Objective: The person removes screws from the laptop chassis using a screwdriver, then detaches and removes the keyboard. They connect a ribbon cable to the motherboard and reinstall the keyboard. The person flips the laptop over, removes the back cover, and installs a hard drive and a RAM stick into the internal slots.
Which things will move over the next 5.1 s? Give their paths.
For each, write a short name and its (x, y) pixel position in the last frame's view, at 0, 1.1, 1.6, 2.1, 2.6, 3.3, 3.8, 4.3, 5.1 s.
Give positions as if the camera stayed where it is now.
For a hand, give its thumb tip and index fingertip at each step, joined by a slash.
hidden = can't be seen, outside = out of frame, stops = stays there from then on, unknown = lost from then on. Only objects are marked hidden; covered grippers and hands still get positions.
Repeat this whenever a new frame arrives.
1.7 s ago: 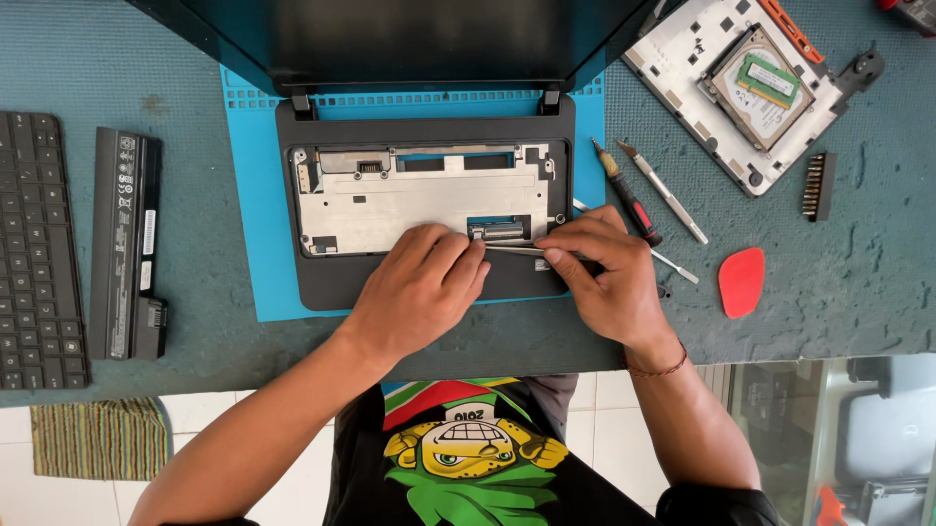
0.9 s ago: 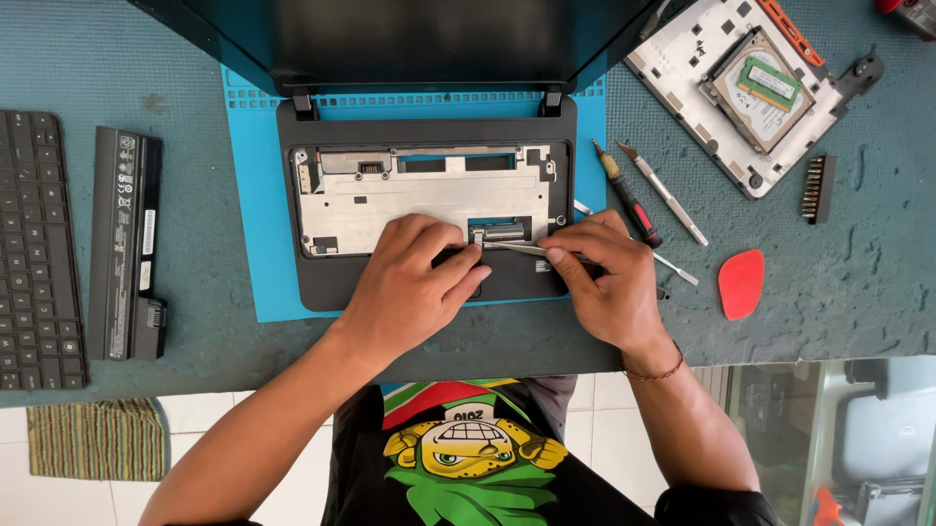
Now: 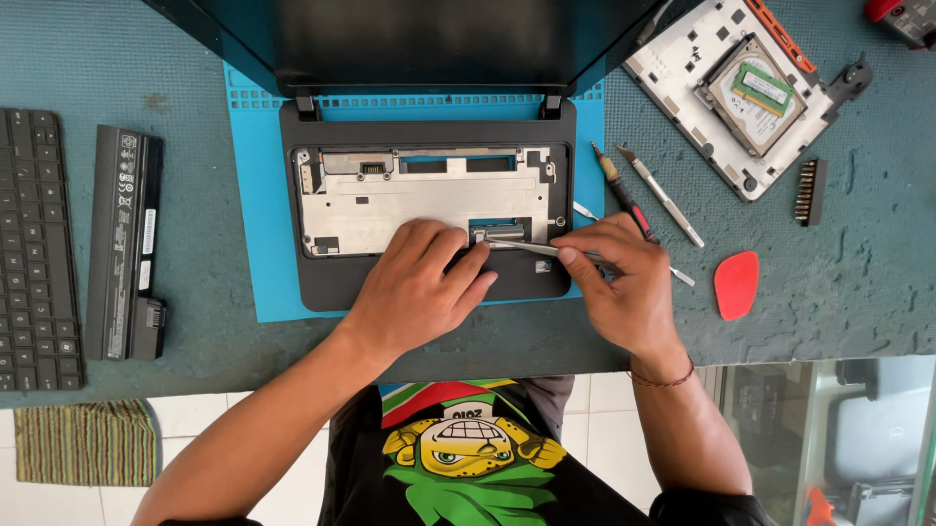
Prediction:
metal tweezers: (541, 250) (587, 197) (596, 198) (530, 237) (603, 219) (524, 256) (524, 256) (585, 227) (605, 216)
right hand: (562, 246)/(555, 245) (613, 221)/(603, 214) (602, 222)/(606, 222) (561, 251)/(545, 235) (602, 226)/(604, 210) (538, 257)/(530, 253) (535, 258)/(529, 255) (601, 243)/(597, 233) (522, 241)/(521, 243)

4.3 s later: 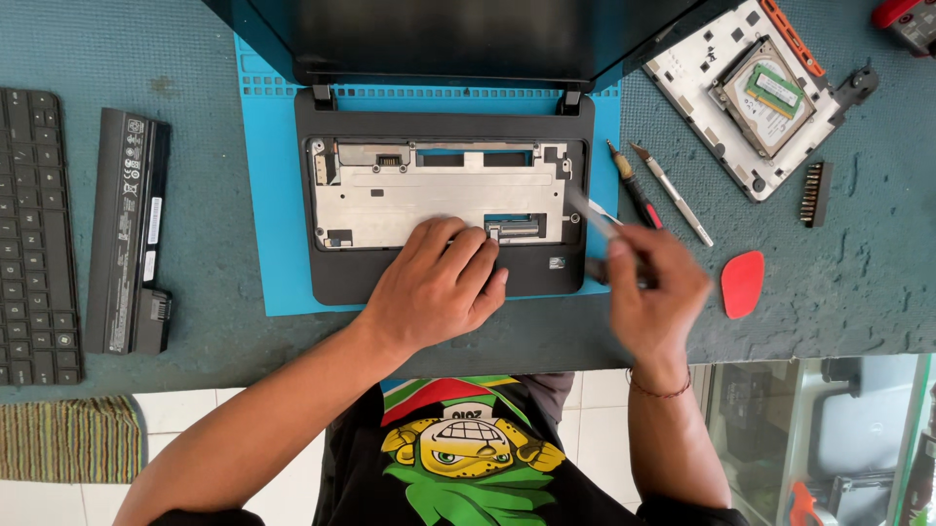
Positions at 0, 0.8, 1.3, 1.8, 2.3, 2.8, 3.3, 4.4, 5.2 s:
metal tweezers: (604, 225) (590, 242) stops
left hand: (500, 267)/(494, 246) (509, 271)/(495, 240) (497, 277)/(484, 243) (481, 281)/(465, 250) (397, 285)/(315, 212) (430, 303)/(333, 207) (429, 295)/(334, 205) outside (48, 387)/outside
right hand: (619, 241)/(615, 231) (540, 238)/(539, 240) (513, 247)/(497, 237) (515, 250)/(513, 230) (576, 216)/(589, 203) (573, 218)/(583, 206) (567, 219)/(580, 210) outside outside

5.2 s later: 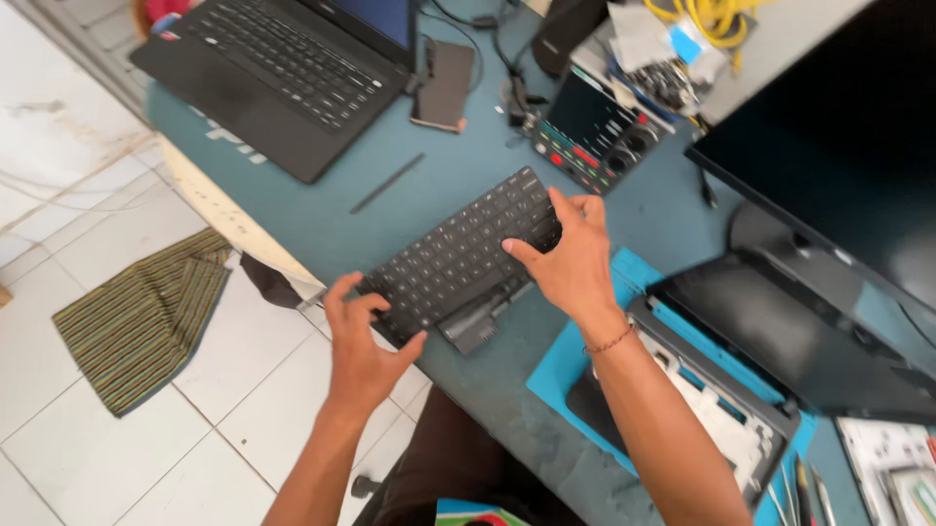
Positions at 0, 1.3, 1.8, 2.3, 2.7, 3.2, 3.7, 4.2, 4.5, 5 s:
black laptop keyboard with silver back and ribbon cable: (459, 254) (723, 428) (699, 477) (688, 470) (676, 480) (676, 477) (673, 477) (667, 474) (664, 473) (650, 472)
left hand: (421, 335)/(382, 309) (659, 417)/(688, 357) (632, 418)/(639, 423) (610, 408)/(624, 424) (600, 430)/(601, 432) (588, 420)/(591, 423) (575, 415)/(596, 425) (685, 503)/(700, 480) (694, 511)/(706, 481) (720, 476)/(716, 460)
right hand: (511, 241)/(554, 196) (809, 520)/(847, 505) outside outside outside (718, 510)/(731, 488) (708, 505)/(721, 494) (716, 509)/(738, 493) (757, 499)/(765, 486) (737, 481)/(739, 470)

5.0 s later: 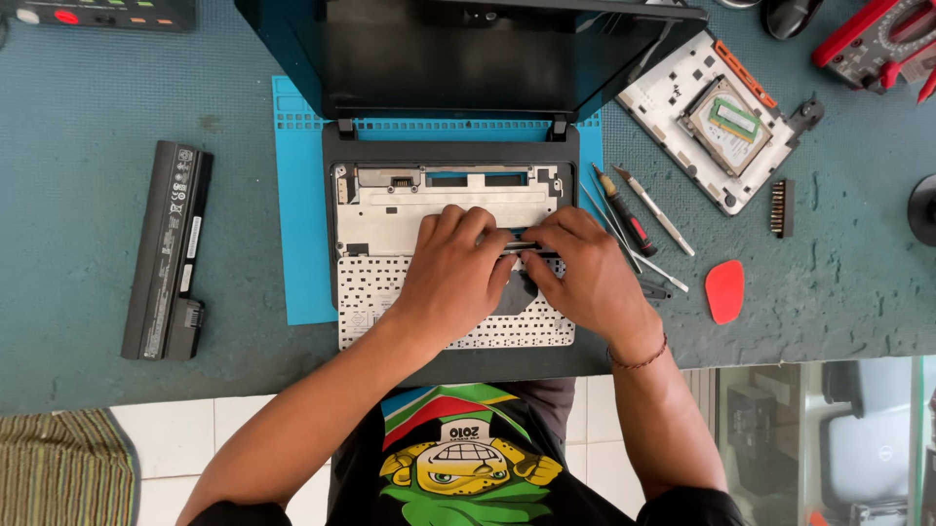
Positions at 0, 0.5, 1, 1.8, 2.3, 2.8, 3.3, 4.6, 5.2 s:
black laptop keyboard with silver back and ribbon cable: (456, 302) (457, 302) (457, 316) (456, 317) (458, 291) (459, 287) (462, 291) (468, 288) (474, 282)
left hand: (512, 258)/(504, 243) (512, 260)/(504, 251) (486, 317)/(476, 309) (489, 329)/(477, 303) (475, 294)/(473, 278) (481, 286)/(469, 270) (490, 300)/(476, 270) (466, 332)/(464, 312) (470, 307)/(458, 301)
right hand: (526, 251)/(523, 240) (527, 254)/(529, 249) (524, 309)/(541, 280) (540, 285)/(533, 267) (547, 243)/(547, 238) (547, 243)/(548, 243) (536, 289)/(540, 258) (526, 230)/(519, 223) (532, 223)/(524, 218)

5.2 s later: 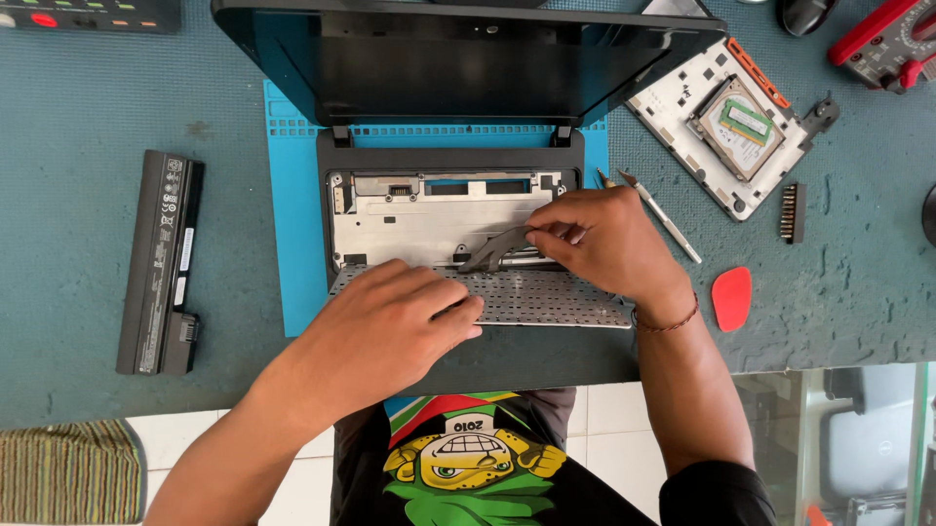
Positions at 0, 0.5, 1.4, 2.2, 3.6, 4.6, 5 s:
left hand: (473, 325)/(460, 318) (476, 313)/(459, 306) (494, 324)/(488, 246) (498, 324)/(482, 249) (509, 286)/(483, 241) (504, 250)/(485, 245) (499, 261)/(484, 248)

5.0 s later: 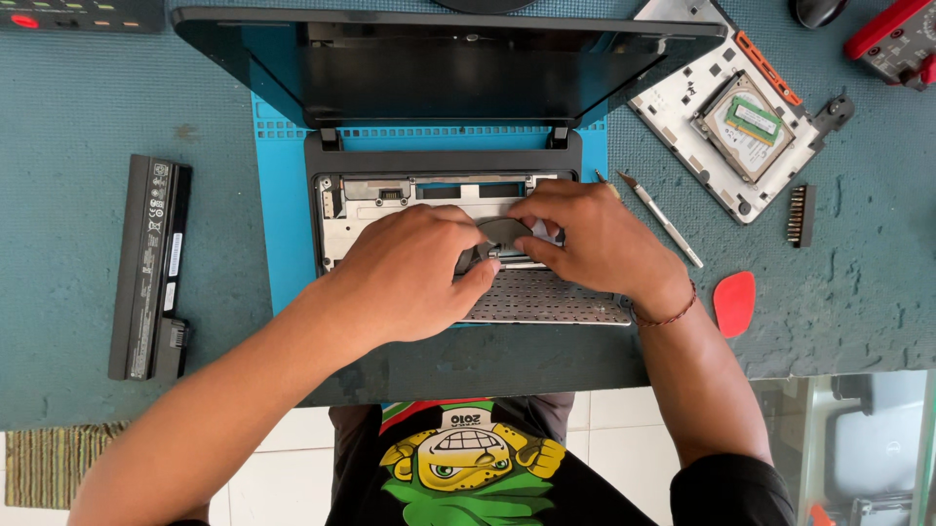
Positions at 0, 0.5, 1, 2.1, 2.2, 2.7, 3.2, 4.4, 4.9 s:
black laptop keyboard with silver back and ribbon cable: (475, 295) (469, 300) (474, 323) (466, 316) (465, 317) (467, 315) (457, 319) (443, 297) (445, 292)
left hand: (489, 271)/(476, 255) (491, 271)/(470, 258) (470, 273)/(484, 266) (495, 245)/(505, 239) (494, 246)/(504, 236) (511, 233)/(522, 226) (509, 229)/(516, 236) (511, 230)/(512, 231) (501, 238)/(514, 229)
right hand: (520, 240)/(515, 227) (557, 392)/(514, 290) (563, 359)/(520, 342) (534, 233)/(529, 225) (537, 231)/(532, 227) (534, 238)/(535, 222) (533, 247)/(531, 241) (533, 235)/(524, 230) (537, 235)/(529, 230)

